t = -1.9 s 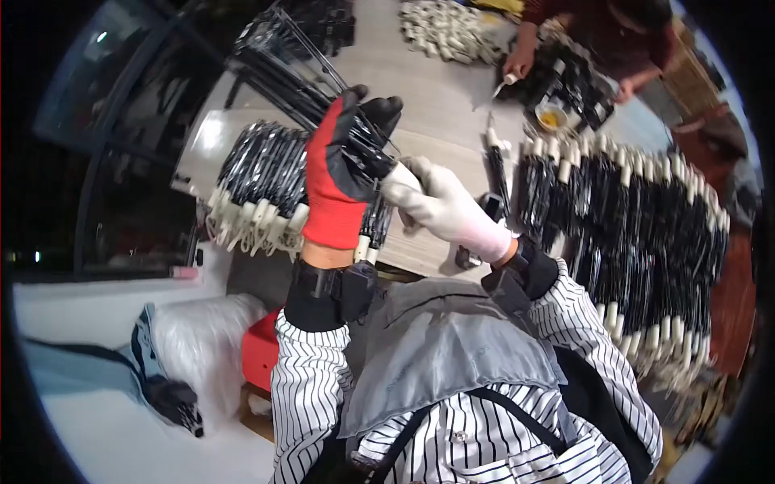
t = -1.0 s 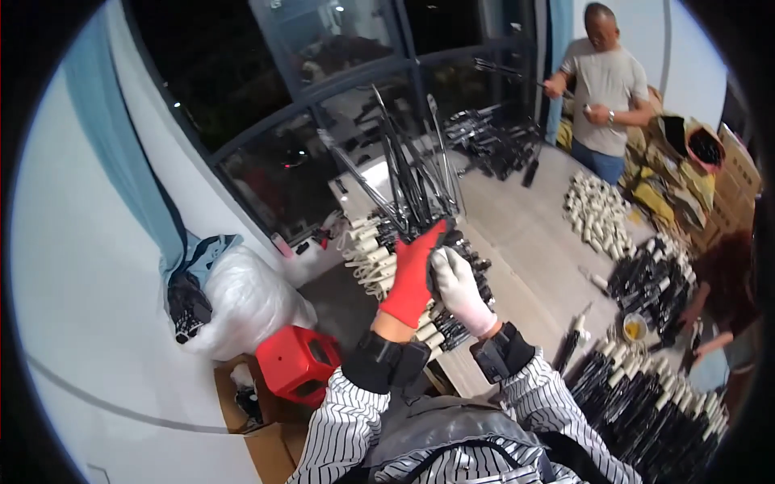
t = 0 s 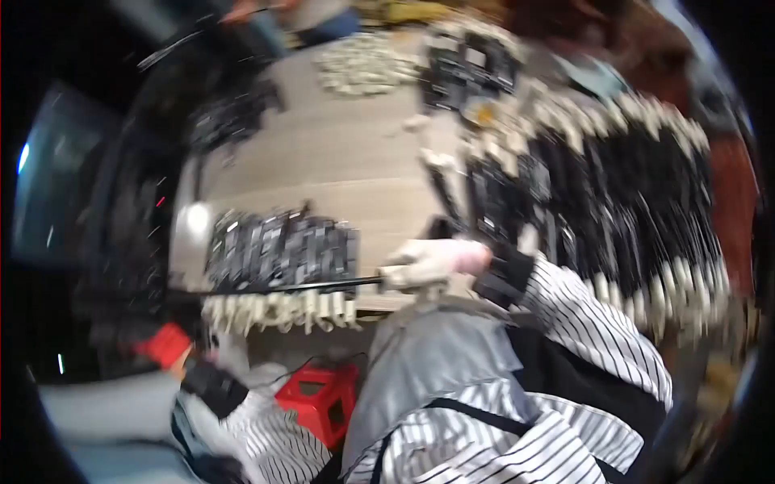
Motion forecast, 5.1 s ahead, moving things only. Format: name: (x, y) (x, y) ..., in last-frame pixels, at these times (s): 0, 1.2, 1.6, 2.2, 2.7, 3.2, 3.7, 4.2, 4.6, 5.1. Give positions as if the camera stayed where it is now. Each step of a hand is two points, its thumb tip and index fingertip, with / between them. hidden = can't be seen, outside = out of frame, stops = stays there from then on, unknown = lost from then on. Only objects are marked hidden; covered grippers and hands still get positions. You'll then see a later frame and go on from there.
black folding umbrella frame with cream handle: (218, 293) (155, 157) (195, 234) (240, 220) (280, 247) (324, 245) (356, 286) (382, 284) (400, 290) (398, 285)
yellow and black needle-nose pliers: hidden (492, 274) (492, 274) (492, 274) (492, 274) (492, 274) (492, 274) (499, 252) (463, 213) (454, 221)
left hand: (201, 262)/(216, 264) (248, 208)/(233, 188) (163, 346)/(163, 321) (173, 199)/(193, 177) (277, 220)/(284, 208) (341, 242)/(326, 234) (331, 255)/(342, 245) (391, 280)/(395, 267) (416, 298)/(411, 283) (417, 296)/(407, 278)
right hand: (387, 283)/(385, 288) (267, 227)/(279, 234) (411, 272)/(406, 278) (407, 250)/(401, 231) (375, 178)/(362, 177) (350, 210)/(329, 179) (487, 251)/(501, 240) (493, 263)/(489, 261) (469, 223)/(462, 200) (475, 215)/(461, 201)

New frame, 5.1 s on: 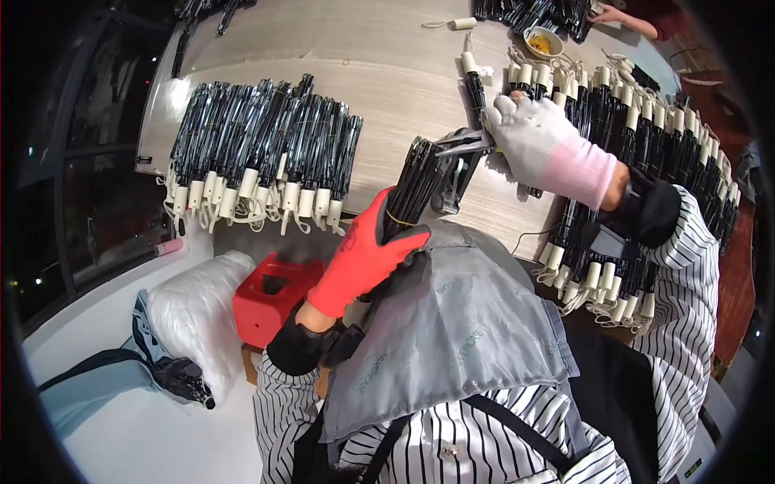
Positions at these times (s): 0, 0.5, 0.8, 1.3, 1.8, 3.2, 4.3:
black folding umbrella frame with cream handle: (402, 212) (245, 149) (210, 157) hidden hidden hidden hidden
black folding umbrella frame with cream handle: hidden hidden (545, 141) (566, 121) (448, 93) (189, 133) (48, 187)
yellow and black needle-nose pliers: (487, 142) (511, 197) (517, 214) stops
left hand: (427, 232)/(414, 202) (271, 127)/(239, 111) (219, 160)/(199, 145) (364, 117)/(344, 87) (478, 126)/(467, 86) (165, 125)/(195, 84) (130, 176)/(151, 172)
right hand: (515, 142)/(500, 119) (526, 213)/(531, 200) (537, 183)/(554, 178) (561, 140)/(568, 149) (548, 104)/(542, 90) (278, 173)/(295, 168) (183, 198)/(183, 192)

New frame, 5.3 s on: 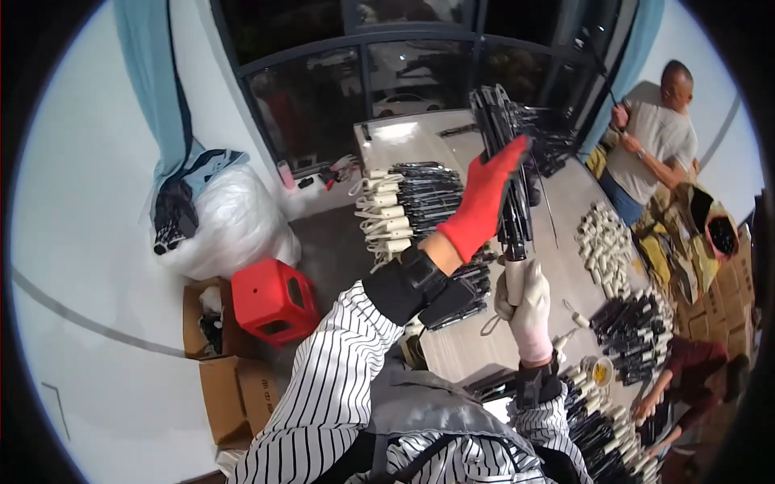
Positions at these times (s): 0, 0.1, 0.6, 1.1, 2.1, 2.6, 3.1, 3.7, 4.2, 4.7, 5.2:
black folding umbrella frame with cream handle: (509, 194) (519, 182) (479, 108) (454, 155) (513, 215) (501, 261) (513, 306) (491, 343) (495, 352) (486, 335) (420, 198)
yellow and black needle-nose pliers: (493, 444) (493, 444) (493, 444) (493, 444) (493, 444) (493, 444) (493, 444) (513, 421) (567, 360) (553, 357) (510, 442)
left hand: (525, 160)/(530, 170) (532, 172)/(535, 177) (522, 199)/(510, 204) (339, 171)/(382, 158) (523, 184)/(540, 194) (514, 281)/(511, 275) (522, 320)/(529, 311) (501, 357)/(502, 351) (495, 375)/(500, 362) (493, 345)/(489, 317) (422, 210)/(425, 182)
right hand: (541, 266)/(508, 273) (537, 257)/(509, 263) (499, 231)/(484, 225) (528, 346)/(503, 346) (542, 285)/(522, 273) (567, 296)/(574, 264) (538, 353)/(530, 349) (504, 423)/(504, 421) (567, 373)/(572, 350) (555, 372)/(559, 361) (515, 427)/(521, 427)

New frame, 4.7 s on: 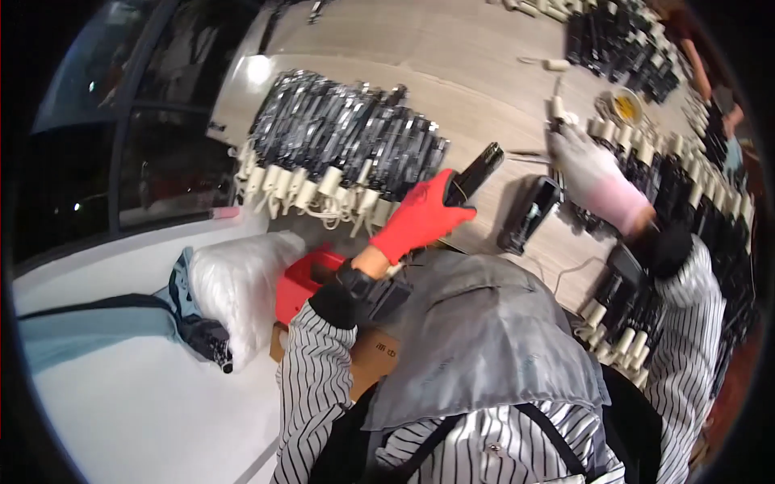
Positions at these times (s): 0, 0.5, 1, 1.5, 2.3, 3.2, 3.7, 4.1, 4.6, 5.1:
black folding umbrella frame with cream handle: (451, 196) (276, 134) hidden hidden hidden hidden hidden hidden hidden hidden
black folding umbrella frame with cream handle: (556, 127) (556, 127) (565, 131) (484, 145) (444, 159) (300, 175) (223, 180) (148, 158) (84, 171) (253, 222)
yellow and black needle-nose pliers: (551, 159) (584, 261) (587, 269) stops
left hand: (466, 204)/(439, 170) (291, 139)/(264, 120) (436, 145)/(439, 99) (486, 139)/(517, 139) (477, 190)/(451, 158) (290, 178)/(330, 125) (243, 148)/(256, 132) (205, 173)/(233, 161) (216, 178)/(247, 150) (164, 168)/(128, 171)
right hand: (571, 166)/(565, 148) (581, 231)/(587, 224) (559, 152)/(557, 144) (541, 101)/(529, 90) (460, 169)/(465, 159) (426, 208)/(407, 219) (331, 230)/(347, 216) (284, 218)/(282, 194) (269, 218)/(264, 208) (512, 264)/(499, 251)

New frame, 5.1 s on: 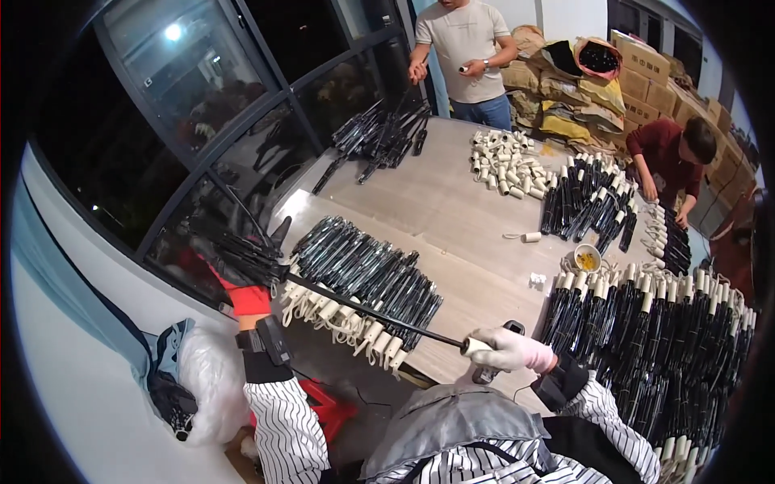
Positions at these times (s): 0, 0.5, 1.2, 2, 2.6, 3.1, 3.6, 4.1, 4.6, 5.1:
black folding umbrella frame with cream handle: (321, 292) (334, 248) (235, 181) (366, 256) (359, 248) (364, 257) (381, 280) (411, 300) (410, 311) (436, 350)
yellow and black needle-nose pliers: (552, 393) (552, 393) (552, 393) (552, 393) (552, 393) (552, 393) (552, 393) (552, 393) (552, 393) (541, 377)
left hand: (255, 238)/(232, 220) (322, 228)/(339, 220) (323, 248)/(339, 240) (276, 185)/(301, 164) (326, 220)/(352, 207) (353, 233)/(372, 227) (402, 289)/(398, 278) (424, 315)/(413, 294) (426, 304)/(428, 301) (447, 354)/(453, 345)
right hand: (473, 348)/(466, 347) (386, 289)/(383, 286) (344, 284)/(334, 275) (500, 364)/(492, 370) (429, 269)/(415, 263) (429, 277)/(414, 273) (456, 226)/(435, 213) (448, 283)/(437, 255) (553, 373)/(558, 362) (538, 389)/(539, 380)

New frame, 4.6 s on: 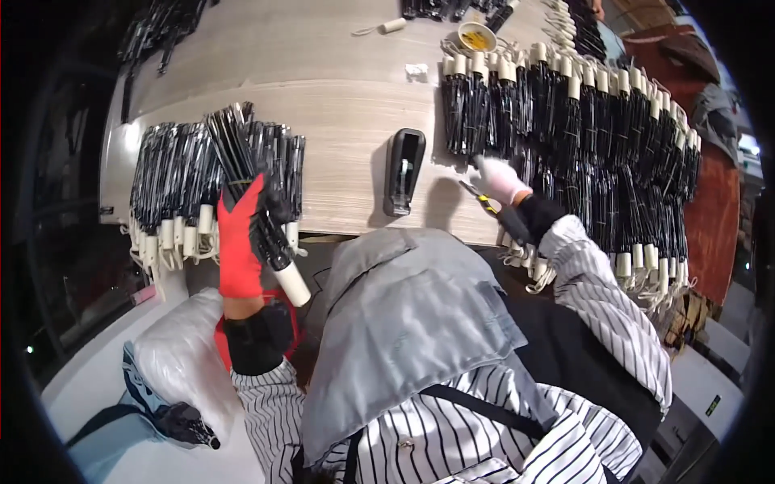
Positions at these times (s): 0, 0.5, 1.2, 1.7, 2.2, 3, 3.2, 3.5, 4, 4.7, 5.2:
black folding umbrella frame with cream handle: (257, 206) (320, 233) (336, 251) (332, 238) (285, 217) (287, 204) (287, 199) (219, 159) (175, 191) hidden hidden
black folding umbrella frame with cream handle: hidden hidden hidden hidden hidden hidden hidden hidden hidden (452, 102) (336, 167)
yellow and black needle-nose pliers: (482, 198) (466, 188) (398, 147) (380, 139) (397, 116) (364, 240) (353, 231) (438, 156) (457, 192) stops
left hand: (270, 183)/(272, 176) (337, 232)/(339, 212) (364, 267)/(347, 253) (357, 260)/(333, 233) (296, 201)/(293, 185) (307, 192)/(284, 181) (313, 189)/(289, 178) (241, 153)/(213, 142) (192, 192)/(170, 180) (347, 155)/(349, 107) (349, 168)/(356, 142)
right hand: (477, 179)/(478, 164) (470, 206)/(465, 192) (444, 150)/(398, 120) (407, 127)/(391, 108) (414, 133)/(412, 122) (393, 251)/(386, 226) (383, 246)/(381, 226) (448, 172)/(443, 157) (463, 197)/(473, 193) (480, 120)/(478, 116) (328, 102)/(324, 102)

